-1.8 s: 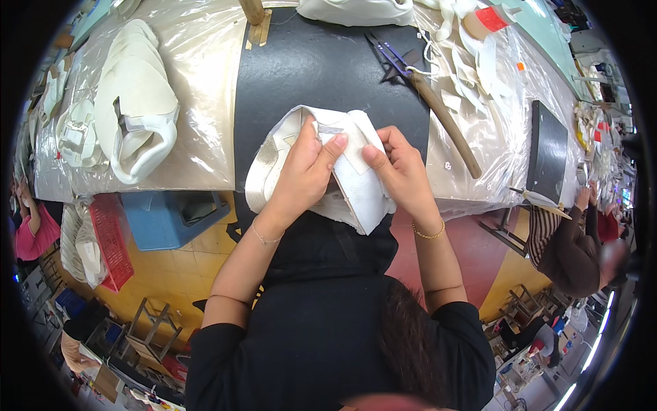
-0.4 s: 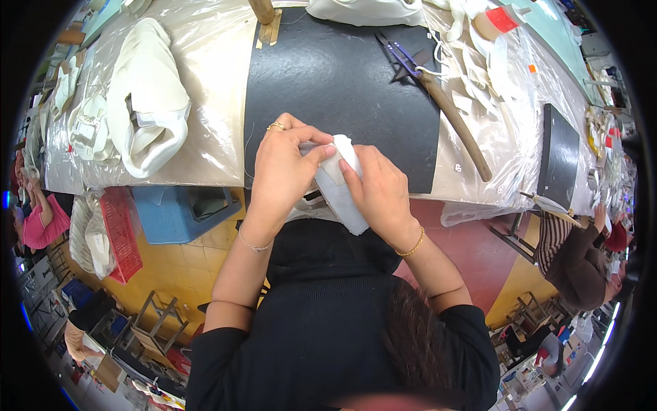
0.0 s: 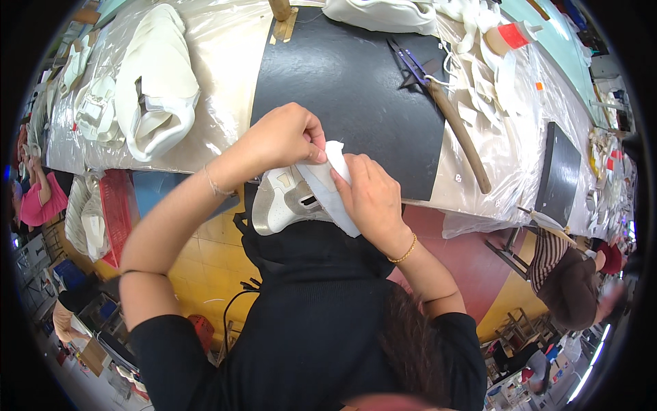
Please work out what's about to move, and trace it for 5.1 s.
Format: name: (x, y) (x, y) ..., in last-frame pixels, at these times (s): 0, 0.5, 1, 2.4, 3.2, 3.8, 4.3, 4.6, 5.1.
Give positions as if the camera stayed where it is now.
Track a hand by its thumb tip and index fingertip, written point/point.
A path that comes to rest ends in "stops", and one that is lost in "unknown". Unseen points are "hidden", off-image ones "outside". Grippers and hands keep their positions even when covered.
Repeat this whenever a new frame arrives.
white shoe upper: (308, 190) (318, 186) (319, 186) (320, 185) (322, 178) (331, 192) (321, 188) (312, 186) (314, 182)
white backing paper piece: (323, 173) (330, 175) (330, 172) (323, 159) (324, 237) (491, 110) hidden hidden hidden
left hand: (317, 157)/(312, 148) (316, 163)/(317, 159) (323, 157)/(326, 153) (336, 192)/(326, 137) (326, 248)/(327, 235) (503, 113)/(489, 88) (324, 179)/(301, 202) (351, 195)/(344, 181) (357, 185)/(359, 166)
right hand: (335, 173)/(346, 162) (339, 162)/(347, 158) (341, 157)/(348, 157) (347, 152)/(350, 161) (344, 155)/(348, 156) (342, 162)/(347, 162) (340, 160)/(345, 162) (351, 156)/(353, 159) (367, 167)/(372, 154)

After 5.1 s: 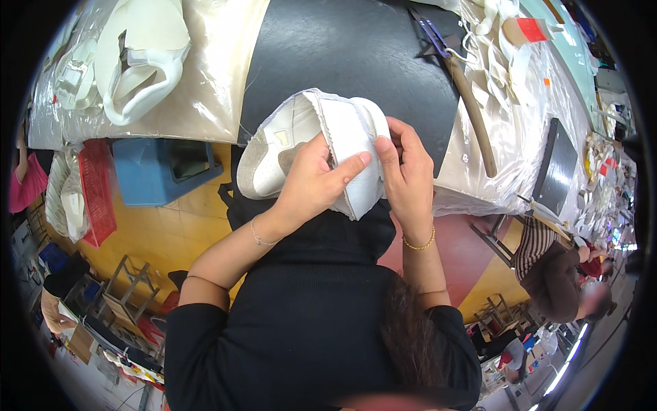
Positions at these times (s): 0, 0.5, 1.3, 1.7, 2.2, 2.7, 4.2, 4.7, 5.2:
white shoe upper: (316, 149) (316, 147) (319, 145) (321, 142) (320, 144) (321, 145) (348, 83) (328, 100) (320, 96)
left hand: (366, 154)/(367, 134) (377, 153)/(370, 135) (373, 151)/(368, 142) (370, 139)/(366, 130) (369, 143)/(367, 137) (371, 144)/(368, 140) (323, 60)/(352, 52) (296, 68)/(355, 82) (372, 170)/(367, 119)
right hand: (378, 136)/(382, 123) (383, 136)/(380, 127) (382, 137)/(386, 118) (379, 142)/(387, 112) (385, 138)/(388, 111) (383, 137)/(385, 111) (379, 161)/(433, 86) (380, 137)/(414, 87) (369, 170)/(387, 131)

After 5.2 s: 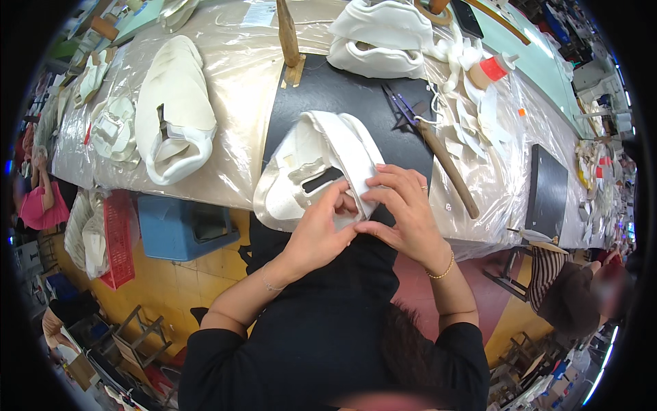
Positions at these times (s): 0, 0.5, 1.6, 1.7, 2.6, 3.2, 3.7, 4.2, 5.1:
white shoe upper: (318, 173) (314, 171) (309, 169) (310, 169) (331, 177) (346, 199) (356, 201) (348, 212) (343, 215)
purple thread snips on a white cord: (402, 107) (402, 107) (402, 107) (402, 107) (402, 107) (393, 99) (401, 176) (356, 173) (348, 174)
left hand: (363, 228)/(357, 187) (364, 226)/(356, 187) (365, 205)/(356, 201) (369, 204)/(357, 199) (333, 205)/(331, 177) (311, 176)/(317, 143) (339, 185)/(324, 142) (334, 185)/(343, 151) (340, 185)/(340, 152)
right hand: (360, 228)/(369, 195) (354, 214)/(366, 191) (377, 163)/(373, 170) (379, 164)/(374, 167) (364, 163)/(360, 159) (392, 104)/(394, 90) (386, 172)/(402, 142) (364, 186)/(366, 172) (363, 182)/(359, 172)

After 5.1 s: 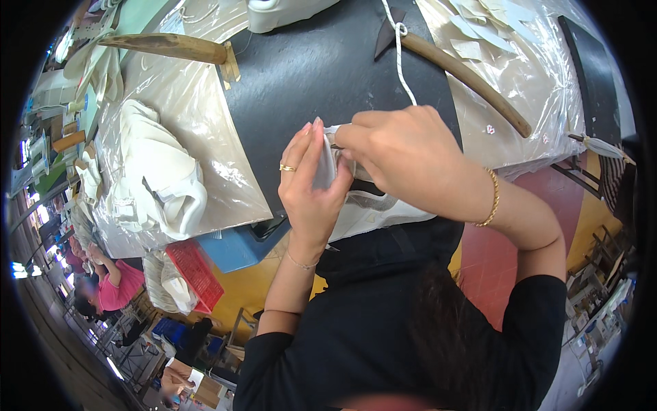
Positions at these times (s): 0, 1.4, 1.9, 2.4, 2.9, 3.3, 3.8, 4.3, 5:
white shoe upper: (359, 193) (366, 187) (359, 188) (355, 188) (354, 190) (352, 180) (359, 184) (364, 187) (356, 191)
purple thread snips on a white cord: (341, 148) (351, 144) (348, 144) (344, 144) (368, 148) (371, 143) (373, 137) (361, 135) hidden
left hand: (343, 158)/(322, 125) (347, 160)/(330, 140) (333, 131)/(320, 130) (316, 134)/(324, 133) (330, 135)/(330, 137) (350, 133)/(342, 135) (354, 127)/(339, 135) (333, 125)/(327, 133) (328, 134)/(327, 144)

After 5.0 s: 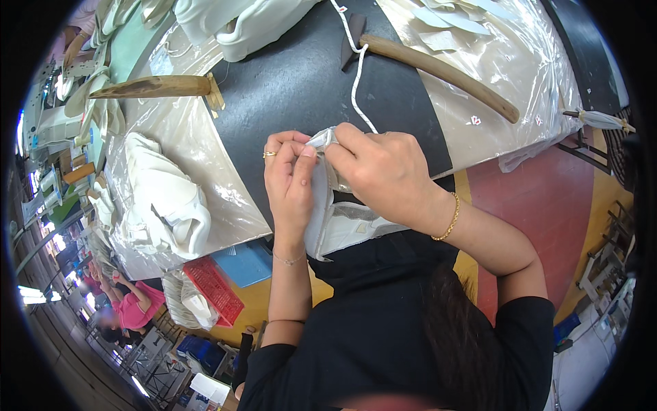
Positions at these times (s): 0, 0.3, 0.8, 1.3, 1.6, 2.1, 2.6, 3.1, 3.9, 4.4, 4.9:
purple thread snips on a white cord: hidden hidden hidden (349, 150) (342, 147) (336, 148) (336, 156) (339, 153) (332, 157) stops
left hand: (310, 149)/(312, 158) (326, 149)/(323, 154) (331, 139)/(320, 158) (336, 136)/(317, 162) (331, 145)/(317, 161) (318, 154)/(320, 168) (322, 149)/(324, 168) (332, 155)/(327, 165) (318, 148)/(326, 170) (334, 143)/(325, 166) (329, 150)/(325, 166)
right hand: (343, 161)/(341, 155) (345, 155)/(348, 149) (343, 150)/(350, 144) (344, 155)/(353, 147) (342, 154)/(353, 147) (341, 151)/(351, 148) (347, 165)/(351, 157) (351, 162)/(354, 153) (345, 163)/(352, 159) (348, 164)/(348, 152) (343, 163)/(352, 158)

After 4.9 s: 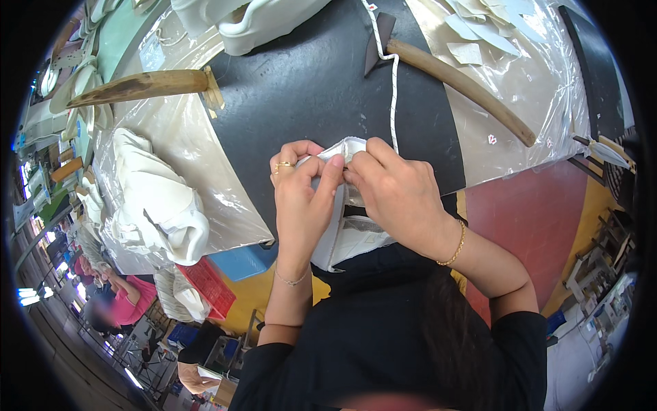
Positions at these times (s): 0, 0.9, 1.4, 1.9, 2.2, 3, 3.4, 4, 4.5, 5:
white shoe upper: (347, 209) (354, 207) (351, 206) (356, 206) (355, 206) (353, 205) (356, 206) (360, 206) (324, 264) (326, 275)
purple thread snips on a white cord: (347, 169) (353, 166) (347, 177) (352, 177) (350, 180) (347, 175) (350, 174) (402, 132) hidden hidden
left hand: (340, 160)/(334, 175) (340, 179)/(336, 184) (337, 184)/(332, 193) (341, 187)/(333, 194) (342, 187)/(333, 194) (346, 186)/(337, 193) (341, 186)/(335, 191) (344, 178)/(338, 183) (321, 262)/(308, 260) (324, 254)/(305, 245)
right hand: (355, 175)/(365, 171) (359, 169)/(371, 168) (362, 191)/(366, 182) (360, 184)/(365, 178) (364, 191)/(363, 176) (360, 191)/(368, 182) (357, 182)/(368, 174) (407, 137)/(419, 137) (419, 29)/outside (359, 265)/(346, 248)

